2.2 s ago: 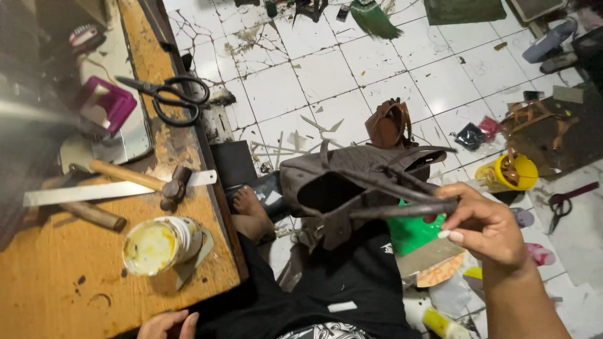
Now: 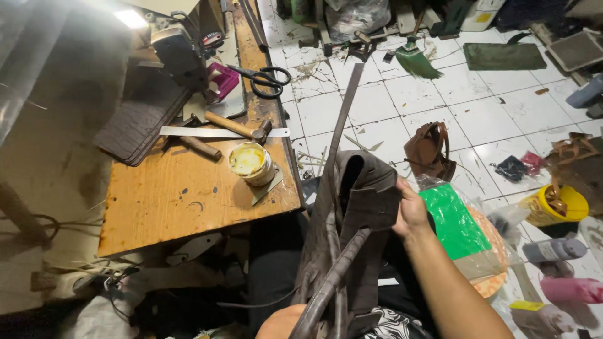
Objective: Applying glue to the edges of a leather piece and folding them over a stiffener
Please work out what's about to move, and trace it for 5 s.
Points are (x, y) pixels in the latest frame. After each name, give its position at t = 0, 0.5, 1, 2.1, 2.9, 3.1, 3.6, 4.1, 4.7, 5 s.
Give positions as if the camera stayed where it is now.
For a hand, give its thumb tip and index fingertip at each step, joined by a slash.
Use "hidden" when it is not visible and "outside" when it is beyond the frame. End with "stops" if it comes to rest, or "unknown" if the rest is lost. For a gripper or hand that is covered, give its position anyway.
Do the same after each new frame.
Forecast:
dark brown leather handbag with pale base stiffener: (351, 231) (314, 242) (282, 279) (254, 286) (228, 279) (229, 280) (235, 282) (222, 291) (227, 290) (227, 291)
small white glue spreader: hidden (378, 173) (312, 203) (306, 250) (301, 231) (303, 234) (298, 232) (227, 211) (219, 220) (219, 221)
right hand: (393, 179)/(388, 176) (385, 179)/(381, 176) (312, 203)/(310, 202) (312, 251)/(309, 250) (311, 232)/(303, 228) (313, 237)/(305, 232) (310, 234)/(302, 232) (224, 220)/(228, 207) (208, 234)/(221, 219) (210, 237)/(222, 220)

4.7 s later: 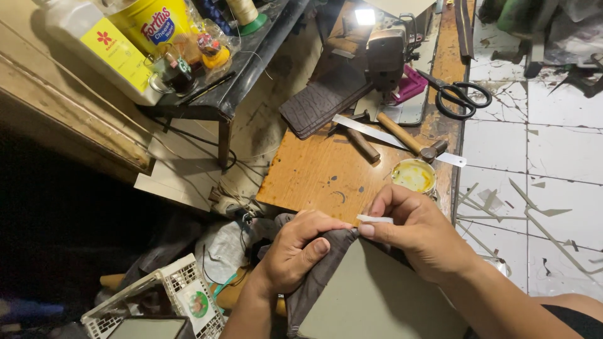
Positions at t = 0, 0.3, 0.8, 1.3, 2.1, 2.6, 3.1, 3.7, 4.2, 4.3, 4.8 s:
small white glue spreader: (375, 219) (375, 221) (375, 223) (374, 225) (373, 229) (370, 233) (376, 234) (376, 238) (378, 233) (378, 234) (376, 221)
left hand: (325, 245)/(348, 229) (327, 247)/(350, 229) (329, 231)/(355, 229) (341, 237)/(353, 231) (339, 241)/(352, 235) (337, 243)/(349, 238) (340, 246)/(353, 239) (344, 247)/(355, 242) (342, 243)/(354, 240) (342, 243)/(354, 240) (342, 229)/(355, 222)
right hand: (362, 228)/(377, 219) (362, 231)/(377, 221) (362, 231)/(377, 223) (363, 233)/(378, 227) (359, 239)/(377, 232) (357, 243)/(375, 237) (363, 245)/(379, 238) (362, 244)/(383, 242) (366, 243)/(381, 236) (365, 243)/(381, 237) (362, 228)/(376, 224)

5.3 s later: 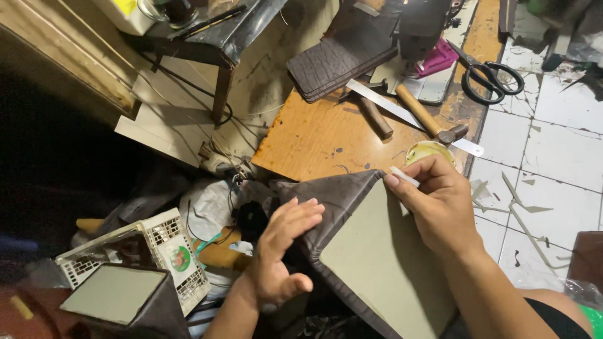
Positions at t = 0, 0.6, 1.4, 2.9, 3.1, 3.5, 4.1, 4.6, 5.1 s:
dark brown leather handbag with pale base stiffener: (375, 254) (356, 242) (352, 232) (354, 225) (355, 226) (360, 231) (356, 231) stops
small white glue spreader: (404, 177) (405, 175) (437, 167) (452, 152) (461, 164) (456, 168) (367, 175) (361, 176) (363, 173)
left hand: (307, 290)/(319, 219) (292, 249)/(296, 199) (289, 238)/(290, 191) (299, 254)/(296, 206) (299, 255)/(296, 206) (304, 259)/(302, 209) (311, 269)/(307, 216) (313, 270)/(308, 218) (315, 271)/(311, 220)
right hand: (391, 177)/(405, 181) (406, 183)/(406, 169) (442, 176)/(442, 159) (466, 163)/(459, 155) (473, 174)/(469, 168) (470, 177)/(476, 165) (374, 186)/(374, 179) (368, 181)/(369, 176) (368, 177)/(371, 171)

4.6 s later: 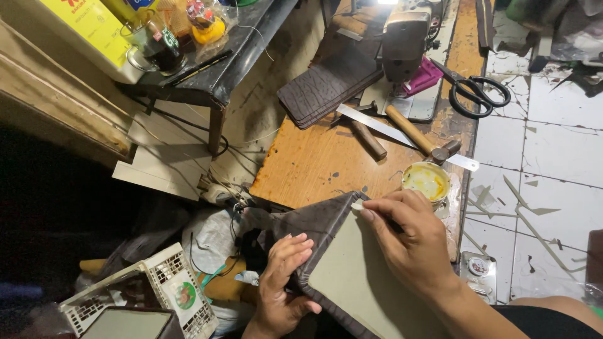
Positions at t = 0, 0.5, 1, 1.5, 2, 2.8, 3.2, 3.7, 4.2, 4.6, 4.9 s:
dark brown leather handbag with pale base stiffener: (356, 266) (355, 267) (355, 267) (351, 271) (352, 272) (348, 275) (368, 271) (370, 267) (369, 266) (371, 268) (373, 271)
small white glue spreader: (357, 207) (359, 204) (353, 216) (342, 233) (346, 233) (340, 243) (385, 196) (442, 176) (444, 176) (454, 195) (459, 203)
right hand: (365, 213)/(365, 207) (364, 209)/(367, 202) (361, 220)/(360, 215) (348, 239)/(349, 234) (353, 235)/(356, 233) (347, 245)/(350, 244) (396, 203)/(393, 199) (454, 184)/(450, 174) (455, 182)/(456, 178) (462, 201)/(466, 194) (469, 213)/(473, 191)

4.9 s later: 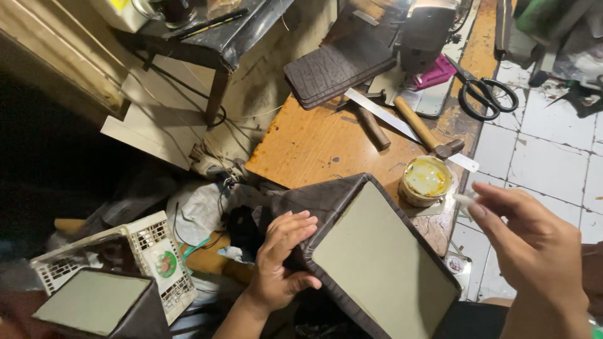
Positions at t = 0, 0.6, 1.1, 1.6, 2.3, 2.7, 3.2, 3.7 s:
dark brown leather handbag with pale base stiffener: (372, 256) (352, 259) (345, 259) (351, 257) (361, 240) (357, 237) stops
small white glue spreader: (463, 200) (347, 236) (340, 237) (351, 226) (333, 249) (330, 253) (326, 258) (327, 257)
left hand: (317, 286)/(314, 231) (324, 294)/(320, 237) stops
right hand: (472, 210)/(478, 190) (360, 243)/(357, 234) (351, 242)/(351, 237) (361, 230)/(361, 226) (340, 256)/(341, 252) (337, 258)/(340, 253) (340, 262)/(338, 255) (337, 266)/(338, 259)

